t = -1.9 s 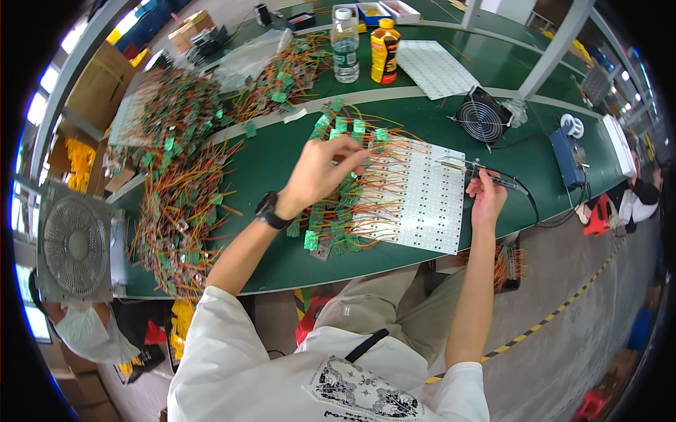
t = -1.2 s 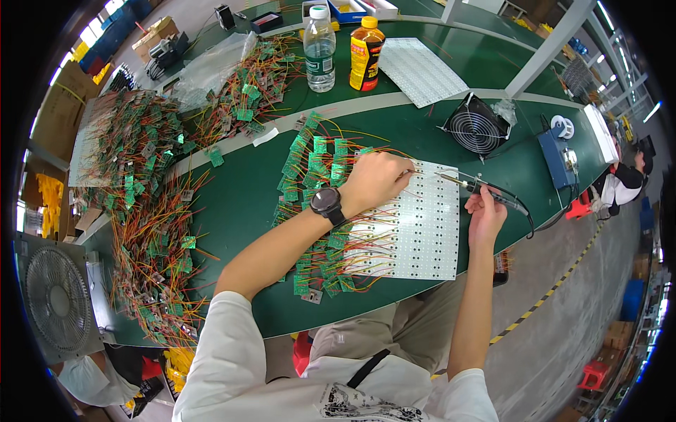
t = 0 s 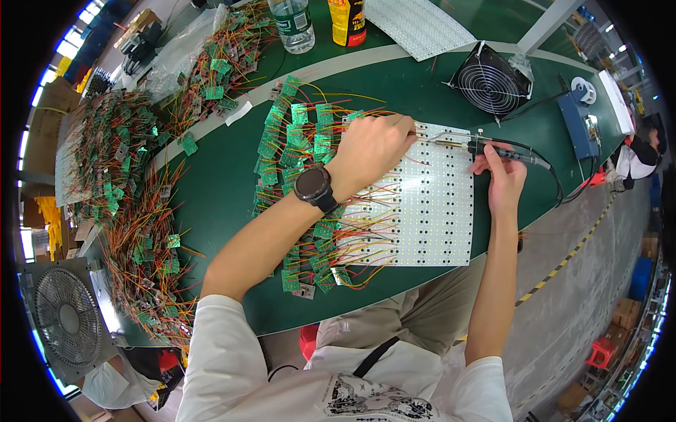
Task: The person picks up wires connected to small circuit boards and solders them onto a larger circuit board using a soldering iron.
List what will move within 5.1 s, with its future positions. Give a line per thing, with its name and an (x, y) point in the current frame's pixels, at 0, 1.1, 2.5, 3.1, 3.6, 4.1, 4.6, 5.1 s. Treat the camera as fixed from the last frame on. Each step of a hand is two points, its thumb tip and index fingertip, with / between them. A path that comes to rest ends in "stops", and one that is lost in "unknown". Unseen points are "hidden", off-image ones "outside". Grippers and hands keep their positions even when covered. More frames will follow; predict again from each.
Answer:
left hand: (415, 139)/(405, 134) (413, 139)/(404, 135) (421, 149)/(411, 137) (421, 184)/(414, 167) (415, 154)/(415, 146) (409, 143)/(407, 138) stops

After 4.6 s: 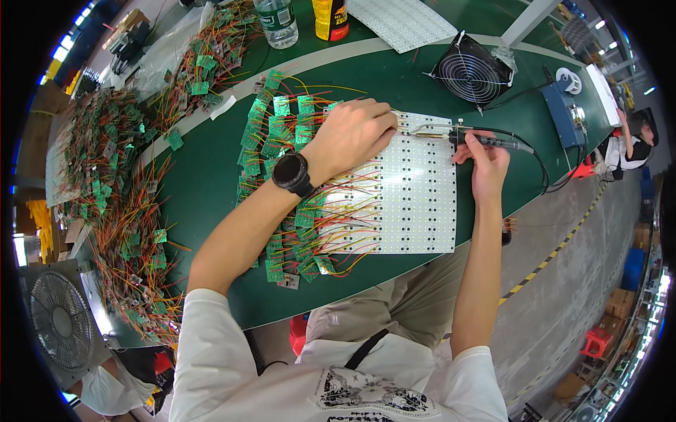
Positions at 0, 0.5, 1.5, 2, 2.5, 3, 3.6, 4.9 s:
soldering iron: (478, 138) (477, 138) (484, 133) (494, 146) (484, 143) (483, 145) (482, 146) (489, 149)
small green circuit board with wires: hidden hidden hidden hidden hidden hidden (184, 256) (215, 233)
left hand: (390, 134)/(387, 128) (391, 134)/(387, 127) (391, 132)/(389, 126) (383, 138)/(388, 125) (231, 254)/(226, 248) (169, 233)/(161, 232) (194, 244)/(189, 248) (210, 223)/(212, 217)
right hand: (469, 136)/(465, 131) (468, 135)/(465, 131) (480, 129)/(476, 125) (499, 144)/(491, 141) (492, 145)/(485, 143) stops

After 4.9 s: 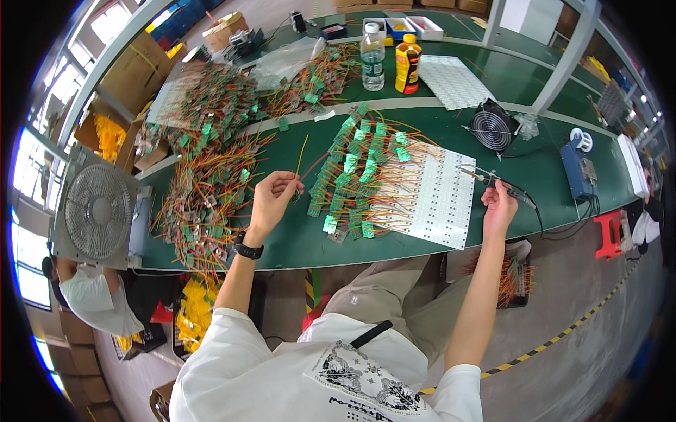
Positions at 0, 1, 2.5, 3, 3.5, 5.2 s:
small green circuit board with wires: (296, 190) (429, 154) (424, 163) (424, 163) (430, 160) hidden
left hand: (296, 180)/(297, 179) (445, 155)/(443, 157) (430, 165)/(429, 164) (429, 165)/(429, 164) (436, 164)/(433, 161) unknown
right hand: (499, 182)/(495, 180) (508, 188)/(504, 185) (483, 174)/(482, 172) unknown

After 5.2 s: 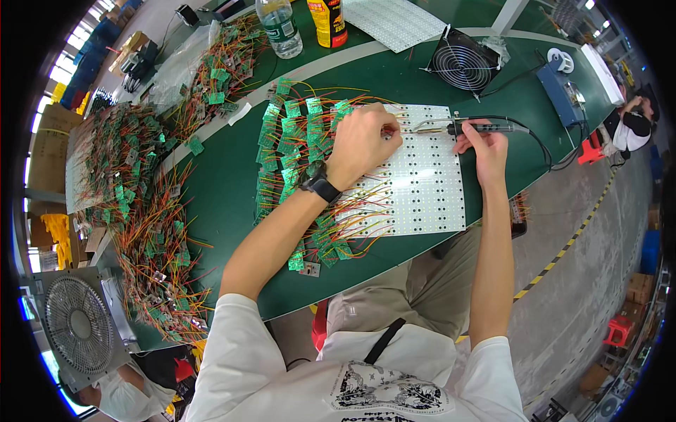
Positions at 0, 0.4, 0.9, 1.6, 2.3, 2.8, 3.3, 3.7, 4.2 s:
small green circuit board with wires: hidden (388, 132) (374, 137) (354, 146) stops
small green circuit board with wires: hidden hidden hidden hidden (186, 205) (200, 201) (175, 193) (209, 233) (233, 247)

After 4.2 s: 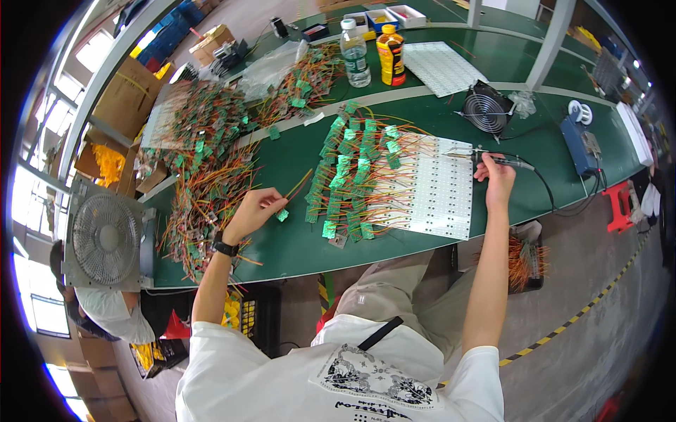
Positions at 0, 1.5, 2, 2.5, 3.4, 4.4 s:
small green circuit board with wires: (282, 214) (422, 162) hidden hidden hidden hidden
left hand: (283, 201)/(282, 204) (426, 162)/(425, 160) unknown

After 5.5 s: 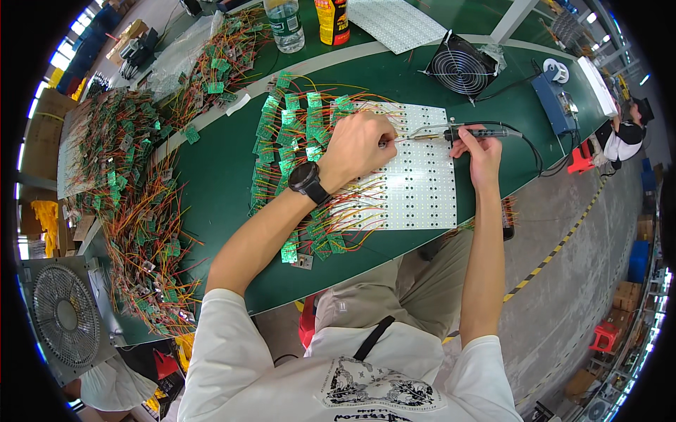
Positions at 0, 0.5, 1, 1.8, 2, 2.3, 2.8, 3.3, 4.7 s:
small green circuit board with wires: (383, 142) (385, 142) (371, 144) (350, 147) (350, 147) (350, 147) (350, 147) (350, 147) hidden
small green circuit board with wires: hidden hidden hidden hidden hidden (190, 275) (233, 266) (206, 236) hidden
left hand: (388, 144)/(387, 139) (389, 144)/(389, 139) (396, 150)/(392, 137) (177, 254)/(169, 254) (174, 254)/(168, 258) (195, 272)/(189, 270) (219, 258)/(214, 260) (203, 215)/(218, 217) (409, 138)/(397, 134)

